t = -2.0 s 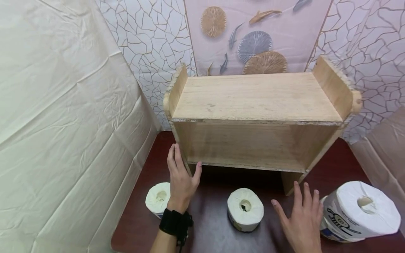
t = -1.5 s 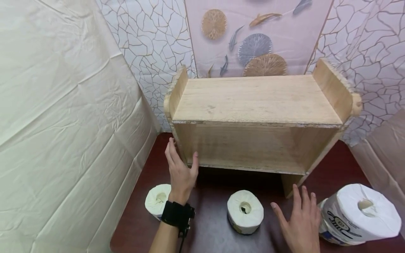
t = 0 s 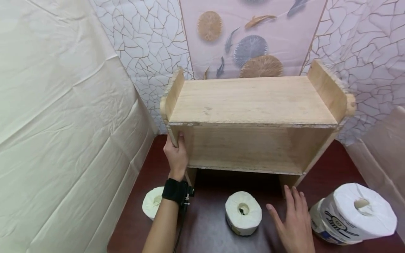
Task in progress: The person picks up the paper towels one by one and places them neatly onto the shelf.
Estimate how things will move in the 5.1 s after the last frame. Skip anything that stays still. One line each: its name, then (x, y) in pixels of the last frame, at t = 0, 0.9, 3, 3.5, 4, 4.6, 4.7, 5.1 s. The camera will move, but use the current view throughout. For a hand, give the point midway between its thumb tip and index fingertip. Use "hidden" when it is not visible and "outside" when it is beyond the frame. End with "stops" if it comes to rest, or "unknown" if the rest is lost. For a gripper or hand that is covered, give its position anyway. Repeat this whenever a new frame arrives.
white wrapped toilet paper roll with cartoon print: (358, 212) (358, 212) (358, 212) (352, 208) (352, 209) (352, 205) (350, 204) (344, 199)
right hand: (280, 193) (307, 192) (357, 212) (352, 214) (354, 209) (351, 207) (350, 207) (343, 201)

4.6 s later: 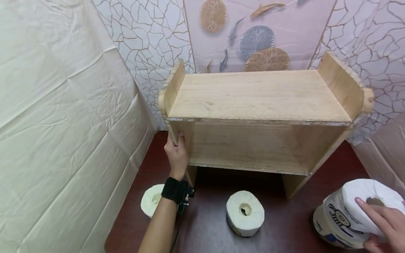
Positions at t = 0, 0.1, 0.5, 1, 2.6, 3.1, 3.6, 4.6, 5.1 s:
white wrapped toilet paper roll with cartoon print: (364, 209) (363, 209) (358, 204) (351, 199) hidden hidden (336, 90) (308, 81) (309, 81)
right hand: (365, 212) (364, 212) (357, 206) (351, 204) unknown

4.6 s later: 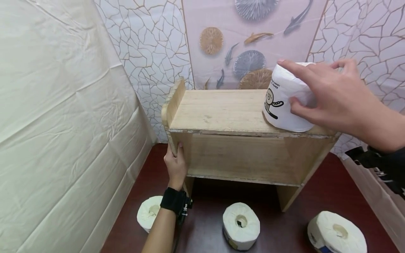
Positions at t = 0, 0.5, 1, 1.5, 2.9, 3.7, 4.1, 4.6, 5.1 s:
white wrapped toilet paper roll with cartoon print: (292, 98) (292, 98) (297, 97) (296, 97) (302, 94) (301, 95) (296, 94) (297, 97) (296, 99)
right hand: (288, 81) (288, 86) (315, 84) (309, 92) (311, 92) (302, 84) (298, 78) (293, 81) (288, 83)

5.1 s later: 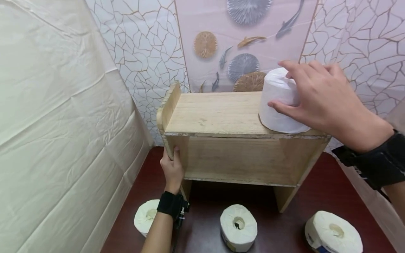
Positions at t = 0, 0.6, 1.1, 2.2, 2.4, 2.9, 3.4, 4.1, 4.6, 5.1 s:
white wrapped toilet paper roll with cartoon print: (287, 100) (290, 99) (290, 99) (290, 99) (289, 99) (289, 99) (294, 95) (293, 95) (289, 97) (287, 100)
right hand: (280, 85) (289, 86) (311, 91) (308, 93) (306, 92) (302, 92) (303, 88) (296, 84) (288, 84) (281, 84)

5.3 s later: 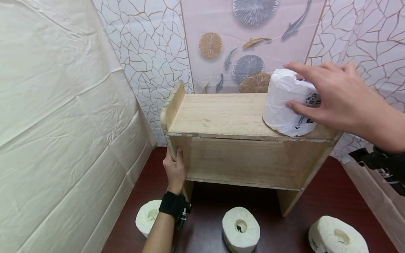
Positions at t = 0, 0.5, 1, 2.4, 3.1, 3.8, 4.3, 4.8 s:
white wrapped toilet paper roll with cartoon print: (294, 102) (297, 102) (297, 102) (297, 101) (298, 98) (305, 96) (303, 96) (301, 99)
right hand: (289, 86) (299, 88) (315, 96) (320, 95) (319, 94) (312, 86) (308, 82) (304, 77)

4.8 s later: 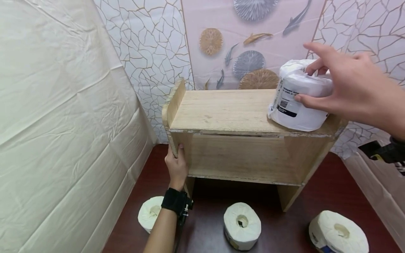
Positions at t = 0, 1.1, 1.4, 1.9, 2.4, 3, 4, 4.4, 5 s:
right hand: (305, 73) (305, 78) (323, 86) (329, 89) (325, 86) (322, 90) (317, 82) (313, 82) (303, 79)

